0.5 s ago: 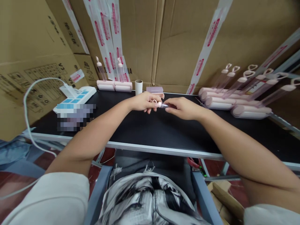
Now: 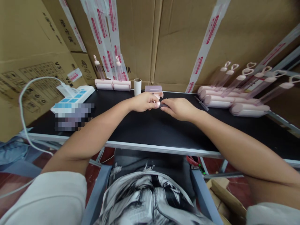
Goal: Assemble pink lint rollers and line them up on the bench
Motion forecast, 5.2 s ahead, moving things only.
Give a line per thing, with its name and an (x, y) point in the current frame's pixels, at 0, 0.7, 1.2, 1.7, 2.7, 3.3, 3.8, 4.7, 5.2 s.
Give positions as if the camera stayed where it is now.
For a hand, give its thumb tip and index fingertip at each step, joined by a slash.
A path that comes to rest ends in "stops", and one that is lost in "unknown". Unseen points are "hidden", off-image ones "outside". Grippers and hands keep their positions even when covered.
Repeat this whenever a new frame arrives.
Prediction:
translucent pink handle with heart loop: (164, 105) (163, 104) (164, 106) (159, 111) (159, 125) (162, 121) (158, 121) stops
white adhesive roll: (137, 86) (137, 86) (137, 86) (137, 86) (137, 86) (137, 86) (137, 86) (143, 84) (156, 89)
round pink end plug: (157, 98) (157, 98) (157, 98) (157, 98) (157, 98) (157, 98) (160, 100) (159, 101) (165, 96)
left hand: (160, 108)/(156, 110) (158, 105)/(152, 109) (160, 108)/(153, 111) (154, 115)/(147, 115) (164, 122)/(158, 116) (159, 126)/(155, 121) (156, 97)/(153, 97) (138, 78)/(135, 79) (150, 82)/(146, 85)
right hand: (162, 109)/(162, 107) (161, 108)/(161, 103) (161, 110)/(160, 107) (158, 114)/(159, 113) (158, 104)/(153, 100) (159, 106)/(155, 102) (160, 106)/(157, 103) (158, 103)/(163, 101) (165, 93)/(169, 92)

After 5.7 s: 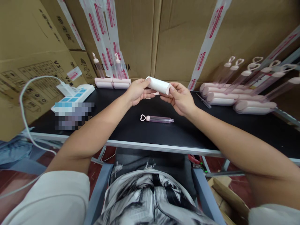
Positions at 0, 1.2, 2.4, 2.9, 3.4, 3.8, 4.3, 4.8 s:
white adhesive roll: (158, 86) (165, 83) (168, 88) (168, 87) (168, 92) (167, 95) (169, 91) (176, 83)
round pink end plug: hidden (148, 97) (153, 94) (150, 93) (155, 96) (156, 98) (161, 91) (167, 80)
left hand: (153, 77)/(151, 82) (148, 86)/(150, 89) (156, 100)/(157, 96) (156, 99)/(156, 93) (157, 102)/(156, 93) (158, 105)/(157, 91) (163, 95)/(158, 79) (168, 104)/(169, 83)
right hand: (169, 86)/(170, 86) (171, 87)/(169, 78) (181, 75)/(174, 86) (179, 77)/(174, 85) (173, 83)/(175, 86) (171, 87)/(172, 87) (174, 84)/(172, 86) (184, 76)/(183, 81)

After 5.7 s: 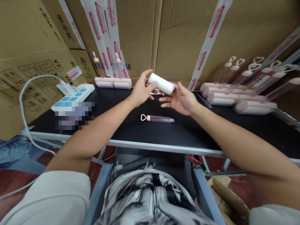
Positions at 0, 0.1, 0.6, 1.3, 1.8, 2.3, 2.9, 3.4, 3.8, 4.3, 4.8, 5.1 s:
white adhesive roll: (161, 84) (157, 81) (149, 82) (148, 83) (154, 83) (159, 88) (159, 89) (163, 93) (166, 93) (165, 93) (164, 95) (171, 90)
pink roller housing: (157, 92) (157, 92) (155, 93) (159, 96) (159, 76) (166, 85) (167, 88) (169, 96) (172, 101) (171, 94) (170, 95) (172, 98)
left hand: (158, 80)/(152, 72) (151, 77)/(147, 73) (143, 77)/(142, 77) (143, 76)/(141, 78) (150, 73)/(147, 77) (159, 80)/(157, 76) (164, 97)/(160, 73) (167, 103)/(166, 83) (171, 105)/(171, 82) (166, 105)/(170, 77) (167, 106)/(167, 75) (158, 85)/(156, 88)
right hand: (176, 81)/(165, 84) (172, 85)/(165, 82) (166, 99)/(161, 92) (163, 103)/(161, 103) (164, 96)/(161, 90) (157, 104)/(166, 74) (155, 103)/(165, 74) (169, 86)/(163, 85) (173, 81)/(168, 87) (183, 76)/(170, 77) (165, 92)/(164, 82) (175, 85)/(177, 80)

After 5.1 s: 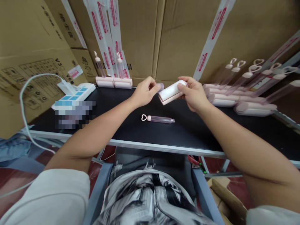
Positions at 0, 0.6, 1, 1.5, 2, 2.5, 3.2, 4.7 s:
translucent pink handle with heart loop: (159, 119) (164, 91) (164, 92) (161, 91) (160, 94) (148, 77) (149, 82) (157, 97)
white adhesive roll: (172, 90) (185, 74) (187, 76) (181, 82) (177, 86) (166, 59) (166, 69) (174, 93)
pink roller housing: (173, 98) (178, 79) (177, 81) (173, 85) (169, 89) (159, 68) (158, 74) (166, 95)
translucent purple roller cover: (159, 87) (159, 87) (159, 87) (159, 87) (159, 87) (159, 87) (162, 89) (175, 94)
left hand: (159, 86)/(157, 88) (168, 94)/(163, 96) (169, 95)/(164, 95) (164, 95)/(161, 96) (162, 96)/(159, 97) (155, 78)/(153, 80) (152, 84)/(152, 81) (159, 102)/(157, 100)
right hand: (176, 85)/(178, 80) (187, 80)/(184, 77) (179, 90)/(179, 81) (172, 92)/(173, 89) (167, 95)/(170, 92) (180, 81)/(173, 82) (164, 90)/(164, 84) (167, 103)/(171, 76)

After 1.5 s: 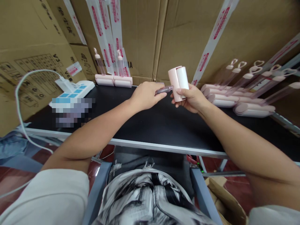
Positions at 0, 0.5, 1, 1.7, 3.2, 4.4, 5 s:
translucent pink handle with heart loop: (162, 91) (161, 93) (149, 75) (150, 80) (157, 96) hidden hidden
white adhesive roll: (183, 81) (178, 86) (167, 57) (167, 67) (175, 92) hidden (229, 121)
pink roller housing: (175, 84) (169, 88) (161, 66) (159, 73) (167, 94) hidden (226, 114)
translucent purple roller cover: (154, 86) (154, 86) (154, 86) (166, 89) (176, 94) hidden (227, 124)
left hand: (165, 95)/(161, 96) (163, 96)/(159, 96) (156, 77)/(154, 78) (153, 83)/(153, 80) (159, 102)/(157, 99) (164, 96)/(163, 97) (175, 103)/(176, 103)
right hand: (174, 91)/(174, 89) (169, 95)/(171, 91) (182, 81)/(174, 82) (164, 89)/(165, 84) (167, 102)/(172, 76) unknown

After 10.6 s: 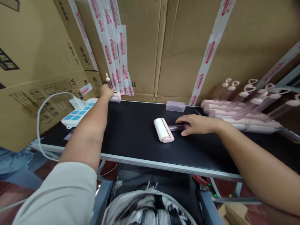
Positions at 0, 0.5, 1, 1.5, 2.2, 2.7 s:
pink lint roller: (165, 129) (166, 130) (166, 130) (166, 130) (166, 123) (159, 111)
pink lint roller: (114, 95) (151, 93) (127, 96) (122, 107) (129, 123) (127, 113)
translucent purple roller cover: (115, 99) (155, 97) (154, 100) (152, 104) (154, 104) hidden
left hand: (117, 86)/(112, 89) (147, 81)/(143, 85) (126, 89)/(123, 88) (127, 99)/(125, 99) (129, 120)/(134, 124) (167, 113)/(160, 101)
right hand: (182, 134)/(177, 125) (156, 101)/(158, 98) (153, 104)/(153, 97) (154, 103)/(153, 98) (173, 128)/(177, 126) (175, 119)/(173, 123)

